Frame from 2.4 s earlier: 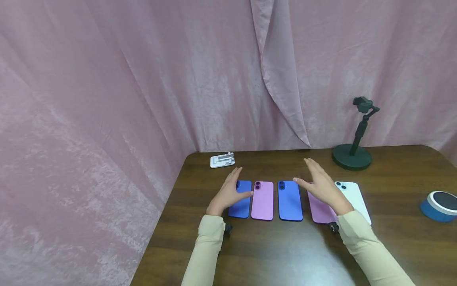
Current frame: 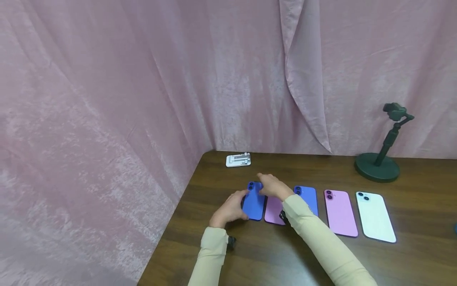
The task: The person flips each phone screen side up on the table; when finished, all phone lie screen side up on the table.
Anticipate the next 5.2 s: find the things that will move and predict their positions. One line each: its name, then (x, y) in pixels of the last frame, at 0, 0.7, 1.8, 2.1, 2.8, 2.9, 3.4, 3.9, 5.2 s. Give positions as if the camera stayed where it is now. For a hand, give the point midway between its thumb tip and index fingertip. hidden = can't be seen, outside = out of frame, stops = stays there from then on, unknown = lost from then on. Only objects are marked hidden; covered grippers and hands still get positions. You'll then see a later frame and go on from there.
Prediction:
left hand: (247, 204) (249, 206) (248, 205) (249, 205) (258, 201) (258, 199) (257, 197) (254, 197) (248, 202)

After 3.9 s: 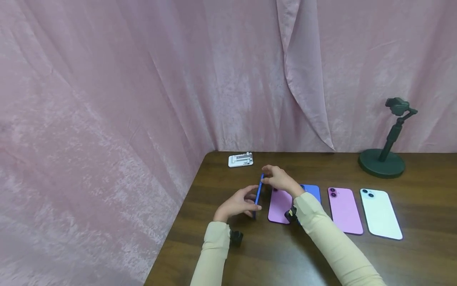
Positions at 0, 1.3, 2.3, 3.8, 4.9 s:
left hand: (257, 196) (251, 202) (249, 209) (263, 192) (277, 209)
right hand: (259, 175) (254, 182) (257, 186) (268, 177) (282, 185)

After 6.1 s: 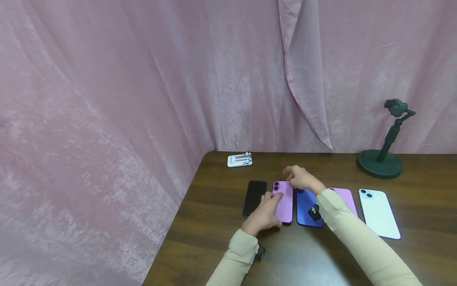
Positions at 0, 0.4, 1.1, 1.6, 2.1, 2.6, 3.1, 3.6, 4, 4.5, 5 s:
left hand: (280, 209) (282, 207) (287, 201) (284, 199) (279, 199) (276, 201) (276, 209) (272, 207) (272, 206) stops
right hand: (285, 178) (286, 178) (287, 176) (283, 176) (278, 179) (279, 184) (278, 189) stops

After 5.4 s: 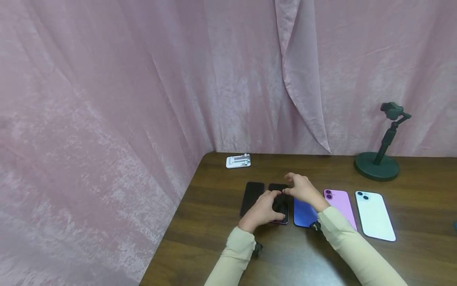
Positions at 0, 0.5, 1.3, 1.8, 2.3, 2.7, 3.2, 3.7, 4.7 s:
left hand: (280, 203) (296, 203) (301, 215) (301, 215) (302, 215) (304, 214) (311, 210) (315, 204) (304, 203)
right hand: (281, 184) (296, 182) (305, 188) (307, 189) (308, 187) (310, 184) (311, 182) (311, 182) (302, 184)

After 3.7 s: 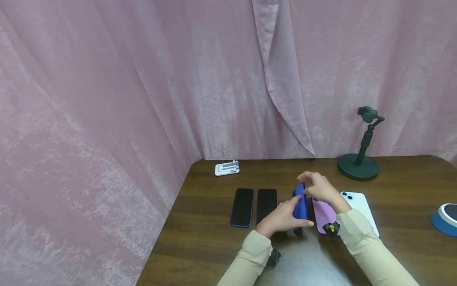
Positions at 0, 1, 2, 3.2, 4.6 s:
left hand: (303, 207) (292, 206) (290, 218) (290, 209) (310, 203)
right hand: (298, 185) (289, 188) (290, 201) (295, 202) (312, 182)

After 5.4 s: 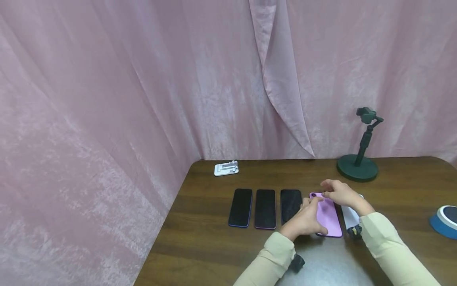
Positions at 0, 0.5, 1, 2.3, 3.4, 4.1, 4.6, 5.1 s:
pink phone: (326, 214) (326, 215) (326, 214) (327, 211) (318, 209) (320, 209) stops
left hand: (323, 215) (323, 222) (323, 221) (327, 218) (319, 206) (318, 205) (315, 210) (311, 211)
right hand: (320, 190) (320, 191) (318, 191) (322, 187) (314, 185) (314, 194) (317, 201) (321, 207)

